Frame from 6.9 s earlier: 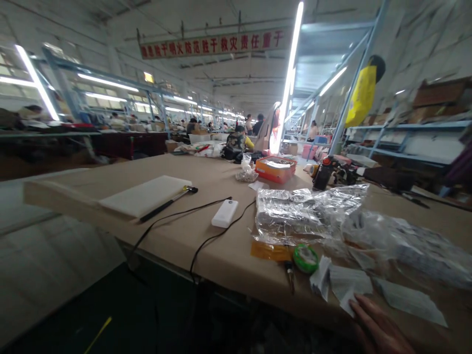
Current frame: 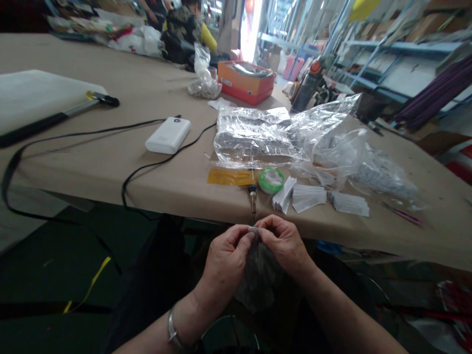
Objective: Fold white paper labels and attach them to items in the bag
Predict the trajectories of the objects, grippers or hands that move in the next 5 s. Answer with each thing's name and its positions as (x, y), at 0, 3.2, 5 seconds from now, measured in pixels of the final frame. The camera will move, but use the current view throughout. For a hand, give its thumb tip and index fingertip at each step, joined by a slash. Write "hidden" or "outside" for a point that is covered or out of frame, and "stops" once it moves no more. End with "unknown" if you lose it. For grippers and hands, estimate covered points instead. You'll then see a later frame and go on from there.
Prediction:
cardboard box of labels: (252, 280) (262, 276) (260, 277)
left hand: (257, 236)/(259, 235) (236, 330)/(233, 313) outside
right hand: (258, 231)/(258, 234) (287, 353)/(276, 341) unknown

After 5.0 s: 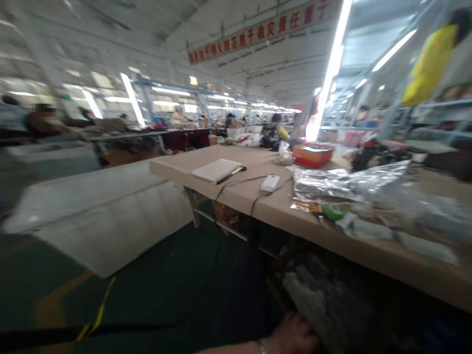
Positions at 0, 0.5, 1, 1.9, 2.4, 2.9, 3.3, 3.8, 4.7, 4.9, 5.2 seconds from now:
white paper label strip: hidden hidden hidden (343, 227) (337, 242) (332, 253) (338, 254) (335, 251) (332, 262) stops
white paper label strip: hidden hidden hidden hidden hidden (359, 232) (349, 237) (334, 254) hidden hidden hidden
cardboard box of labels: (324, 300) (312, 278) stops
left hand: outside/(320, 349) (312, 295)/(318, 293) unknown

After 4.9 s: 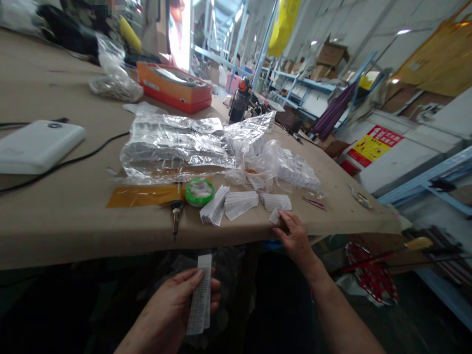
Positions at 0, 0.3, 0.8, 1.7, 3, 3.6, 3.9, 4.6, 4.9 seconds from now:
white paper label strip: (201, 294) (197, 299) (183, 300) (184, 317) outside (183, 348) (180, 343) (173, 340) (167, 331)
white paper label strip: (275, 216) (277, 218) (180, 313) hidden hidden hidden hidden hidden hidden
left hand: (210, 273)/(211, 272) (208, 275)/(211, 275) (193, 283)/(193, 279) (196, 285)/(203, 288) (205, 318)/(210, 337) (204, 316)/(205, 341) (200, 314)/(202, 331) (192, 304)/(198, 318) (187, 297)/(190, 317)
right hand: (274, 228)/(274, 215) (282, 230)/(276, 226) (191, 318)/(178, 323) (202, 286)/(205, 275) (198, 342)/(178, 319) (198, 318)/(188, 288) (199, 309)/(190, 286) (191, 291)/(193, 291) (181, 287)/(186, 292)

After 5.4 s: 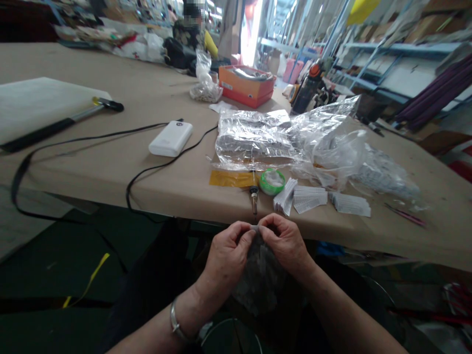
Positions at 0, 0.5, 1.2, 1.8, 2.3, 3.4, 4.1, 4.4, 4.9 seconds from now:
white paper label strip: hidden hidden hidden (287, 206) (278, 242) (282, 261) (277, 266) stops
white paper label strip: hidden hidden hidden hidden hidden hidden (352, 203) (355, 217) (275, 274)
left hand: (256, 232)/(258, 235) (254, 225)/(256, 230) (254, 224)/(256, 229) (252, 244)/(255, 241) (287, 233)/(288, 235) (288, 248)/(294, 246) (285, 249)/(285, 248) (285, 250)/(286, 250) (285, 252)/(288, 254)
right hand: (261, 228)/(260, 232) (259, 223)/(259, 228) (260, 224)/(258, 226) (290, 219)/(285, 211) (294, 260)/(287, 251) (288, 272)/(278, 273) (337, 228)/(345, 211) (358, 232)/(350, 229) (282, 283)/(276, 284)

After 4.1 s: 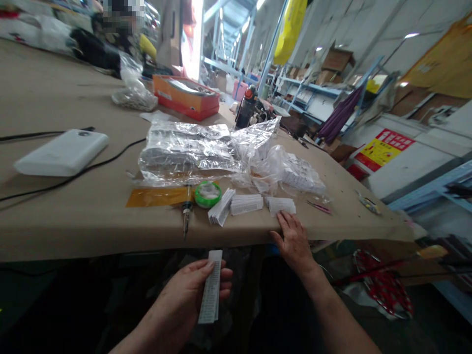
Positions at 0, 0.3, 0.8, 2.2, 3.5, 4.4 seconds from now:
white paper label strip: (211, 287) (211, 289) (206, 290) (208, 314) (194, 308) (184, 255)
white paper label strip: (281, 206) (282, 219) (202, 298) hidden hidden hidden
left hand: (221, 265)/(222, 264) (221, 265)/(223, 265) (217, 269)/(219, 270) (223, 282)/(227, 293) (207, 276)/(213, 285) (184, 255)/(188, 257)
right hand: (272, 230)/(277, 214) (285, 231)/(280, 229) (213, 305)/(206, 309) (224, 299)/(210, 280) (210, 274)/(210, 269) (187, 252)/(190, 257)

